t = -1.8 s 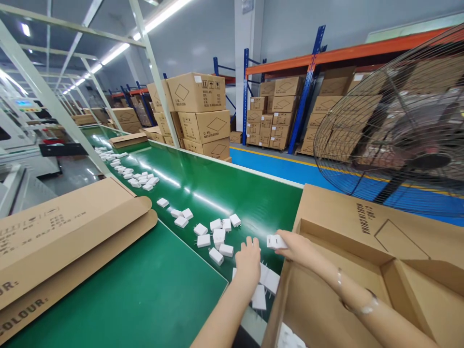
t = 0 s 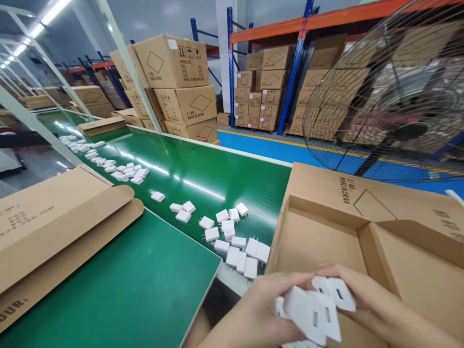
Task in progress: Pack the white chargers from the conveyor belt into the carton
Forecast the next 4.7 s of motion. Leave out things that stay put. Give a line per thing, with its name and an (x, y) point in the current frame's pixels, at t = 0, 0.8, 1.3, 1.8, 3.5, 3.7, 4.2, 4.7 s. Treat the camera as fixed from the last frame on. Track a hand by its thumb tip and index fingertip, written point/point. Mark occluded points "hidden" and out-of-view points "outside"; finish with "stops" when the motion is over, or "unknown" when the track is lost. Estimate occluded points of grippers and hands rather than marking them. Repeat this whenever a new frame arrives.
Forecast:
white charger bunch: (336, 292) outside hidden hidden hidden hidden hidden hidden
white charger bunch: (310, 313) outside hidden hidden hidden hidden hidden hidden
white charger bunch: hidden hidden hidden (221, 246) (317, 327) hidden hidden hidden
left hand: (326, 340)/(324, 286) outside/(340, 340) (273, 283)/(287, 278) (243, 260)/(241, 257) (326, 337)/(312, 300) outside/(377, 330) unknown
right hand: (332, 305)/(318, 287) outside unknown

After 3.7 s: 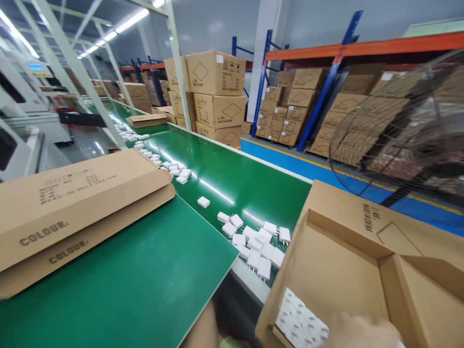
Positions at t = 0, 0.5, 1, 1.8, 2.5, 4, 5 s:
white charger bunch: hidden hidden hidden (254, 236) (243, 239) (276, 287) hidden
white charger bunch: hidden hidden (289, 231) (272, 225) (274, 227) (316, 283) (321, 301)

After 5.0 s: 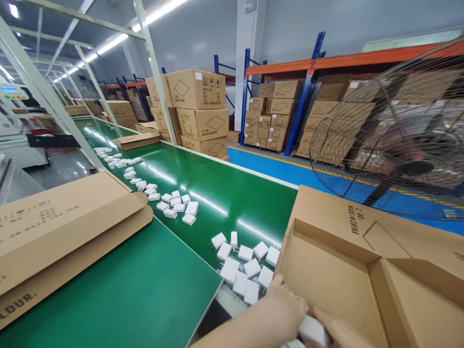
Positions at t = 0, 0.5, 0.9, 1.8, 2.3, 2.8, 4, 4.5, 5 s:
white charger bunch: (312, 331) (332, 344) (320, 335) hidden hidden hidden hidden hidden hidden
white charger bunch: hidden hidden hidden hidden (254, 249) (243, 231) (262, 333) hidden hidden
white charger bunch: hidden hidden (274, 255) (262, 244) (267, 229) (270, 253) (293, 318) hidden hidden
left hand: (294, 326)/(298, 311) (308, 315)/(308, 311) (308, 313)/(299, 313) (245, 244)/(244, 243) (254, 257)/(252, 247) (244, 227)/(245, 228) outside/(263, 303) outside/(343, 337) (245, 283)/(250, 278)
right hand: (315, 340)/(304, 325) outside/(318, 334) (316, 334)/(305, 324) (262, 247)/(260, 240) (269, 235)/(263, 223) (274, 257)/(265, 251) (287, 331)/(277, 297) unknown

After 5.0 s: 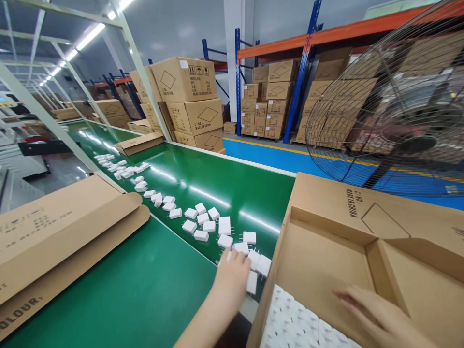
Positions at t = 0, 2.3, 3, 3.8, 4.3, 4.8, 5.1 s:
white charger bunch: hidden hidden (226, 240) (229, 320) outside (282, 295) hidden
white charger bunch: hidden (250, 283) (244, 283) (264, 268) (290, 289) (321, 314) (332, 290)
left hand: (243, 274)/(248, 269) (233, 262)/(232, 255) (229, 247)/(228, 236) outside/(238, 309) outside/(254, 323) (290, 328)/(283, 258) (299, 286)/(305, 276)
right hand: (346, 309)/(335, 303) (368, 317)/(347, 305) (252, 286)/(247, 276) (266, 275)/(262, 266) unknown

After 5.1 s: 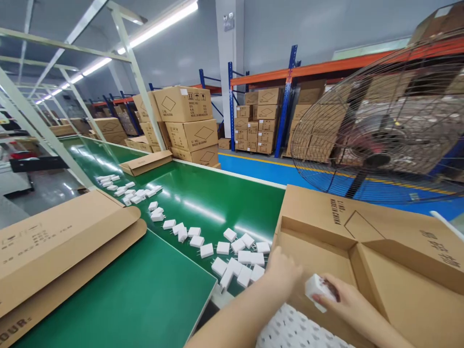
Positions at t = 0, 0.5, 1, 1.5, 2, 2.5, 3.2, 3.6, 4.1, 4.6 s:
white charger bunch: hidden hidden hidden hidden hidden hidden (264, 254) (273, 281) (329, 285) hidden
white charger bunch: hidden hidden (248, 234) (267, 229) (269, 234) (273, 240) (303, 275) (298, 283) (359, 290) hidden
left hand: (290, 291)/(295, 280) (271, 260)/(273, 264) (228, 238)/(232, 236) (240, 235)/(243, 234) (239, 236)/(240, 236) (234, 243)/(239, 234) (259, 238)/(267, 246) (265, 261)/(281, 273) (329, 296)/(330, 277) (293, 268)/(303, 267)
right hand: (314, 295)/(312, 290) (296, 282)/(291, 288) (248, 236)/(253, 235) (267, 231)/(266, 230) (252, 241)/(254, 236) (269, 240)/(269, 237) (305, 264)/(290, 267) (302, 265)/(281, 279) (348, 293)/(350, 282) (333, 304)/(336, 329)

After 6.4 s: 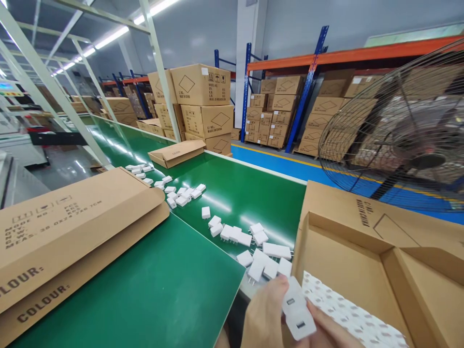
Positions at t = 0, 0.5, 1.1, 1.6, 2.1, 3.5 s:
white charger bunch: (255, 270) (255, 270) (272, 268) (261, 255) (274, 280) (329, 256)
white charger bunch: hidden hidden hidden (282, 243) (269, 231) (356, 271)
left hand: (292, 318)/(286, 284) (249, 271)/(253, 257) (257, 266)/(259, 261) (255, 264)/(258, 255) (279, 293)/(275, 269) (320, 257)/(324, 251)

